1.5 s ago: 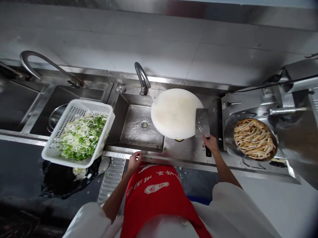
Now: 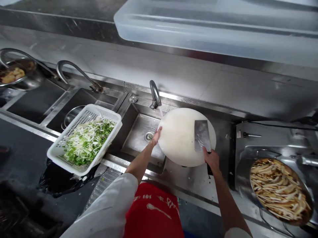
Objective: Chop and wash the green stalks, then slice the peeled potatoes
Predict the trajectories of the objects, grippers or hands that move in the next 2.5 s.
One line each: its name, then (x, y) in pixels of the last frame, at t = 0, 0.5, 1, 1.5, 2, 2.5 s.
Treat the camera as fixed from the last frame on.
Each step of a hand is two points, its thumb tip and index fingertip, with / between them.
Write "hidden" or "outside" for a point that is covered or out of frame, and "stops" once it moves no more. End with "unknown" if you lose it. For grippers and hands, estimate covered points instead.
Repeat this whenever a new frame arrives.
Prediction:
round white cutting board: (186, 137) (189, 146) stops
black-handled cleaver: (202, 139) (197, 145) (188, 140) (180, 146) (196, 139) (212, 154)
left hand: (162, 128)/(161, 129) (148, 152)/(148, 154) (124, 153)/(125, 151) (139, 161)/(140, 160) (153, 170)/(154, 170) (161, 141)/(169, 141)
right hand: (203, 149)/(205, 154) (195, 154)/(196, 158) (190, 152)/(191, 154) (178, 157)/(180, 158) (195, 148)/(195, 152) (209, 166)/(213, 172)

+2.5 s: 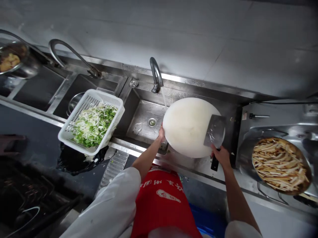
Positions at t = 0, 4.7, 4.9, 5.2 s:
round white cutting board: (193, 127) (181, 125) stops
black-handled cleaver: (215, 134) (176, 129) stops
right hand: (211, 146)/(214, 151) (155, 123)/(157, 121) (152, 126)/(153, 125) (150, 127)/(152, 126)

